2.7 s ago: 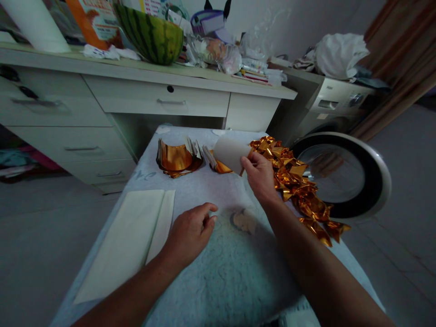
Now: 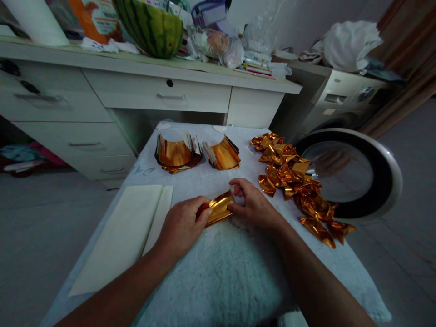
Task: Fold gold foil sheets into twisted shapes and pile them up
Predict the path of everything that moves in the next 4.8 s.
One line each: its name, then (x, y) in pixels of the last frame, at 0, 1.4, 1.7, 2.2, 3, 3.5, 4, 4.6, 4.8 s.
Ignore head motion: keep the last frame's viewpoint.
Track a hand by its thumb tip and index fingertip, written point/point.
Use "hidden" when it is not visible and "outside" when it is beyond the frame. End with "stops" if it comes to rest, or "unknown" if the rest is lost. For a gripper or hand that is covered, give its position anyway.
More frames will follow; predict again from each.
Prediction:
left hand: (208, 210)/(211, 210) (207, 211)/(211, 209) (207, 209)/(210, 211) (207, 206)/(208, 209) (210, 202)/(210, 206) stops
right hand: (231, 206)/(229, 186) (230, 200)/(232, 194) (229, 201)/(230, 187) (225, 197)/(230, 199) (229, 191)/(231, 198) stops

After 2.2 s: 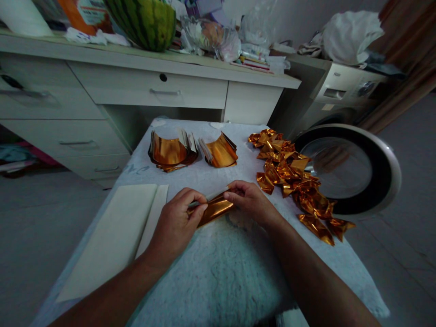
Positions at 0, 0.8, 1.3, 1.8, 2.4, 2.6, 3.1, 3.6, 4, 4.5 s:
right hand: (222, 196)/(227, 197) (226, 189)/(228, 196) (226, 188)/(229, 197) (226, 188)/(229, 198) (228, 188)/(229, 196) (228, 188)/(230, 195) (229, 188)/(229, 196) (228, 187)/(229, 196) stops

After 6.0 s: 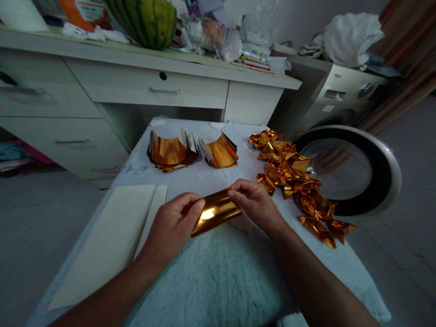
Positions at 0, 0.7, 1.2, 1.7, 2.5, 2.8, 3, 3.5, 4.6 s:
gold foil sheet with white backing: (216, 211) (216, 212) (212, 217) (210, 218) (214, 213) (211, 213) (210, 213) (207, 212) (204, 219)
left hand: (205, 202)/(205, 210) (203, 202)/(205, 210) (199, 210)/(200, 216) (196, 211)/(197, 215) (220, 235)/(224, 223) (224, 240)/(223, 220) (224, 241)/(223, 218) (221, 243)/(223, 219) (199, 268)/(201, 243)
right hand: (226, 192)/(231, 199) (227, 191)/(229, 198) (225, 200)/(226, 206) (225, 201)/(227, 206) (224, 200)/(226, 205) (226, 200)/(224, 195) (224, 201)/(217, 197) (223, 202)/(220, 205) (206, 229)/(215, 189)

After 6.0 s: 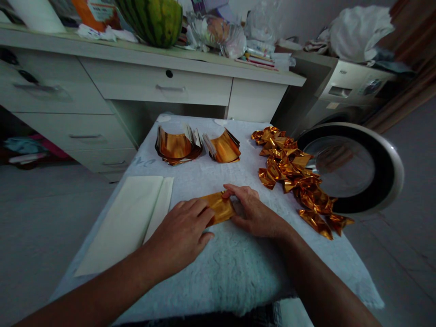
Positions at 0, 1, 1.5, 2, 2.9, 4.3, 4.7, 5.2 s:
left hand: (209, 231)/(213, 222) (211, 215)/(211, 222) (207, 214)/(208, 223) (208, 212)/(208, 218) (206, 209)/(203, 213) stops
right hand: (235, 217)/(222, 187) (227, 213)/(223, 216) (231, 207)/(225, 212) (229, 208)/(227, 211) (232, 202)/(231, 205) (230, 202)/(232, 206) (231, 201)/(234, 202) (228, 201)/(221, 207)

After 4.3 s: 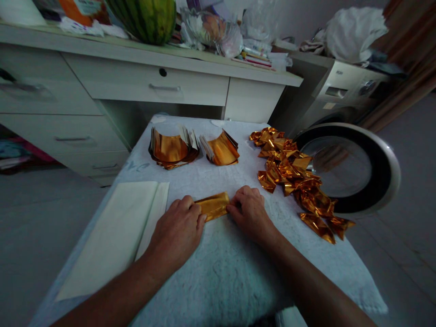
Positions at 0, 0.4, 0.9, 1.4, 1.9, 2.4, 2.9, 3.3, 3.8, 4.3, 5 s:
left hand: (203, 214)/(200, 221) (203, 215)/(199, 221) (203, 214)/(199, 219) (203, 216)/(197, 218) (196, 218)/(193, 223) (190, 219)/(193, 217) (192, 220)/(198, 221) (191, 220)/(198, 221) (191, 220)/(198, 222) (202, 218)/(199, 219) (194, 220)/(199, 220)
right hand: (229, 206)/(231, 211) (230, 206)/(234, 206) (228, 206)/(220, 213) (213, 213)/(216, 213) (210, 214)/(217, 211) (201, 219)/(216, 208) (210, 215)/(216, 204) (229, 208)/(232, 193) (240, 204)/(238, 190) (215, 215)/(216, 215) (230, 208)/(233, 199)

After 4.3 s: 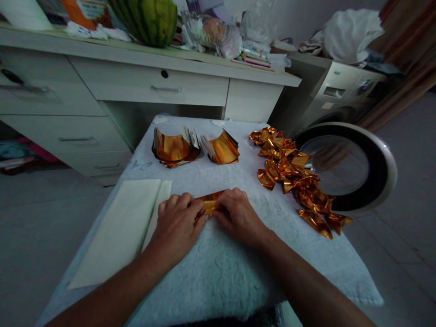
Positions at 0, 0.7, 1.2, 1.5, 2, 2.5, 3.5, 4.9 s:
gold foil sheet with white backing: (211, 203) (213, 204) (212, 205) (213, 205) (212, 205) (210, 209) (212, 202) (210, 193)
left hand: (204, 215)/(200, 216) (196, 217)/(201, 217) (196, 215)/(202, 192) (197, 215)/(205, 196) (199, 209)/(202, 208) (202, 200)/(197, 192) (197, 207)/(195, 196) (199, 195)/(201, 194)
right hand: (217, 212)/(217, 212) (230, 205)/(234, 197) (234, 203)/(230, 196) (233, 207)/(228, 198) (233, 204)/(231, 199) (227, 198)/(232, 202) (227, 194)/(233, 197) (232, 189)/(231, 190)

